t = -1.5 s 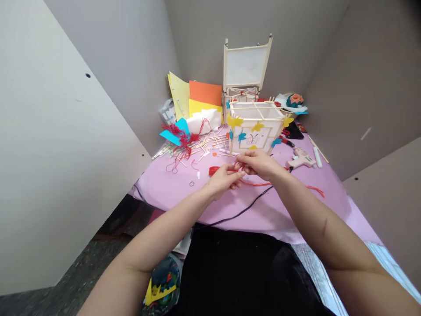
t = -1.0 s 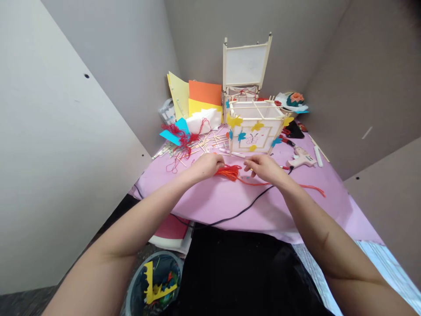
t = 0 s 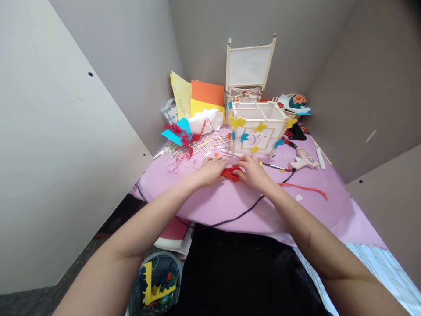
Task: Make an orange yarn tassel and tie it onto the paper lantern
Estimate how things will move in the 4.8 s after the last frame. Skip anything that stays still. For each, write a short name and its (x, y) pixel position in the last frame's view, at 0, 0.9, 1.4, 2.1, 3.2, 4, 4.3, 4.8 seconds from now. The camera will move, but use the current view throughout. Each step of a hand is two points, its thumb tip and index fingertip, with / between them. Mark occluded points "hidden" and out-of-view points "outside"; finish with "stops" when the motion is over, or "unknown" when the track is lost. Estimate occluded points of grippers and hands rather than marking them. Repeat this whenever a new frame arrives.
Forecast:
orange yarn bundle: (228, 174) (225, 172) (225, 173) (225, 173) (234, 173) (227, 172) (233, 169) (253, 162)
left hand: (224, 177)/(231, 165) (212, 163)/(219, 160) (223, 163)/(225, 166) (208, 164)/(217, 164) (228, 169)/(226, 169) (232, 175)/(235, 176) (242, 176)/(237, 176) (248, 164)/(247, 171)
right hand: (234, 169)/(232, 168) (230, 172)/(231, 173) (228, 167)/(228, 167) (235, 171)/(235, 172) (237, 172)/(236, 167) (235, 168)/(231, 156) (248, 171)/(240, 174) (252, 173)/(243, 164)

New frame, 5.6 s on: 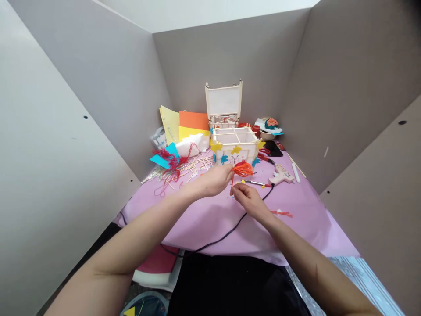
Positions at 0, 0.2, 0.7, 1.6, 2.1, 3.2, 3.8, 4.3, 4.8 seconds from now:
orange yarn bundle: (242, 169) (236, 179) (257, 199) (255, 205) (239, 193) (236, 200) (239, 203) (235, 205) (231, 203)
left hand: (233, 172)/(231, 178) (229, 181)/(228, 183) (243, 199)/(244, 207) (248, 203)/(245, 215) (238, 196)/(239, 202) (247, 202)/(246, 197) (249, 208)/(241, 187) (239, 205)/(241, 207) (237, 203)/(236, 207)
right hand: (233, 188)/(232, 196) (234, 193)/(236, 201) (246, 188)/(245, 193) (243, 196)/(245, 197) (238, 195)/(239, 197) (238, 202)/(237, 201) (235, 202)/(237, 204) (233, 199)/(240, 205) (232, 201)/(231, 200)

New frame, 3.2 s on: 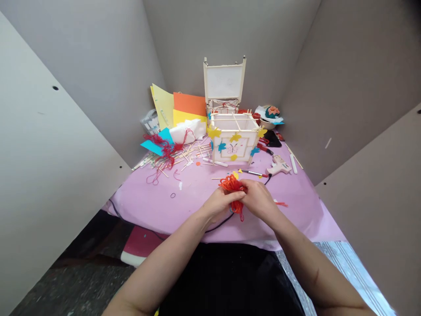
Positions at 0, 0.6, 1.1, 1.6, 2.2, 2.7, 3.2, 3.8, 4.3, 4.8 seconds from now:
orange yarn bundle: (233, 190) (235, 193) (231, 195) (227, 192) (237, 192) (224, 189) (230, 198) (233, 203) (227, 202) (229, 204)
left hand: (245, 192)/(243, 187) (246, 198)/(238, 177) (236, 195)/(237, 197) (234, 192)/(233, 197) (216, 171)/(222, 160) (230, 190)/(232, 193) (230, 199)/(230, 203) (239, 203)/(236, 214) (230, 199)/(228, 212) (233, 202)/(230, 214)
right hand: (235, 192)/(233, 191) (231, 192)/(233, 194) (230, 189)/(237, 195) (229, 191)/(228, 190) (242, 184)/(241, 183) (231, 183)/(230, 182) (237, 196)/(234, 198) (240, 201)/(242, 201) (243, 189)/(243, 194) (245, 191)/(245, 197)

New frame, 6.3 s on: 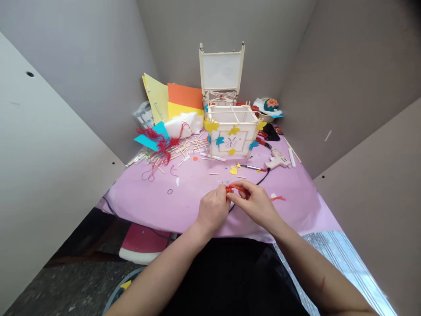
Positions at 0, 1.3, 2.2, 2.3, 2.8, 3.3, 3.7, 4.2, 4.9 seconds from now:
orange yarn bundle: (230, 190) (231, 204) (232, 203) (232, 204) (233, 205) (233, 211) (237, 210) (229, 199) (238, 221)
left hand: (228, 192)/(227, 192) (231, 199)/(235, 185) (229, 204)/(230, 196) (228, 204)/(229, 198) (230, 209)/(235, 202) (231, 217)/(232, 213) (232, 206)/(235, 205) (223, 194)/(225, 192) (235, 198)/(225, 206)
right hand: (229, 193)/(229, 189) (237, 198)/(238, 201) (238, 203)/(239, 206) (239, 204)/(239, 206) (238, 205)/(238, 208) (237, 211)/(242, 212) (239, 210)/(240, 213) (228, 202)/(224, 195) (244, 202)/(241, 203)

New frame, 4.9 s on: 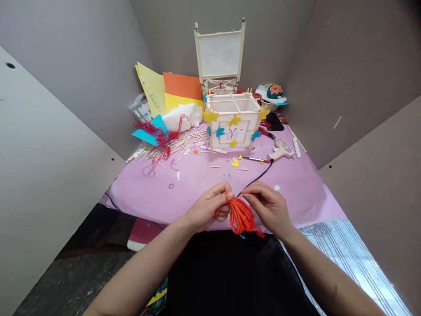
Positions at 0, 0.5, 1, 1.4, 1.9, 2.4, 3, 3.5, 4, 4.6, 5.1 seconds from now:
orange yarn bundle: (240, 215) (240, 208) (232, 197) (234, 199) (230, 196) (235, 196) (232, 198) (232, 198) (240, 202) (242, 211) (245, 224)
left hand: (237, 192)/(226, 200) (237, 193)/(231, 199) (230, 189)/(229, 193) (231, 190)/(228, 196) (224, 188)/(224, 198) (226, 190)/(228, 197) (225, 188)/(227, 195) (229, 190)/(230, 196) (232, 185)/(228, 195) (238, 193)/(230, 203) (240, 200)/(232, 210)
right hand: (246, 195)/(243, 196) (241, 193)/(238, 189) (236, 193)/(232, 195) (237, 192)/(238, 196) (232, 193)/(228, 193) (233, 191)/(232, 197) (233, 191)/(233, 194) (235, 186)/(238, 188) (242, 183)/(240, 171) (234, 174)/(233, 160) (242, 163)/(243, 139)

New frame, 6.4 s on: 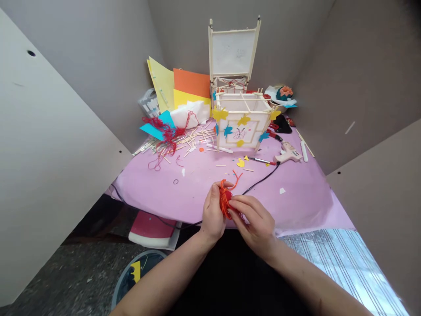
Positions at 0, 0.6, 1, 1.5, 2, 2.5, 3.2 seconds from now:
orange yarn bundle: (226, 201) (224, 231) (230, 236) (235, 229) (238, 205) (239, 195) (248, 167)
left hand: (215, 184)/(230, 187) (238, 212)/(243, 216) (248, 223)/(250, 223) (251, 215)/(243, 228) (251, 203)/(251, 185) (247, 190)/(245, 202) (229, 165)/(233, 158)
right hand: (234, 213)/(228, 204) (242, 219)/(226, 198) (250, 192)/(252, 198) (263, 176)/(264, 182) (252, 172)/(254, 177) (258, 154)/(258, 161) (251, 134)/(257, 142)

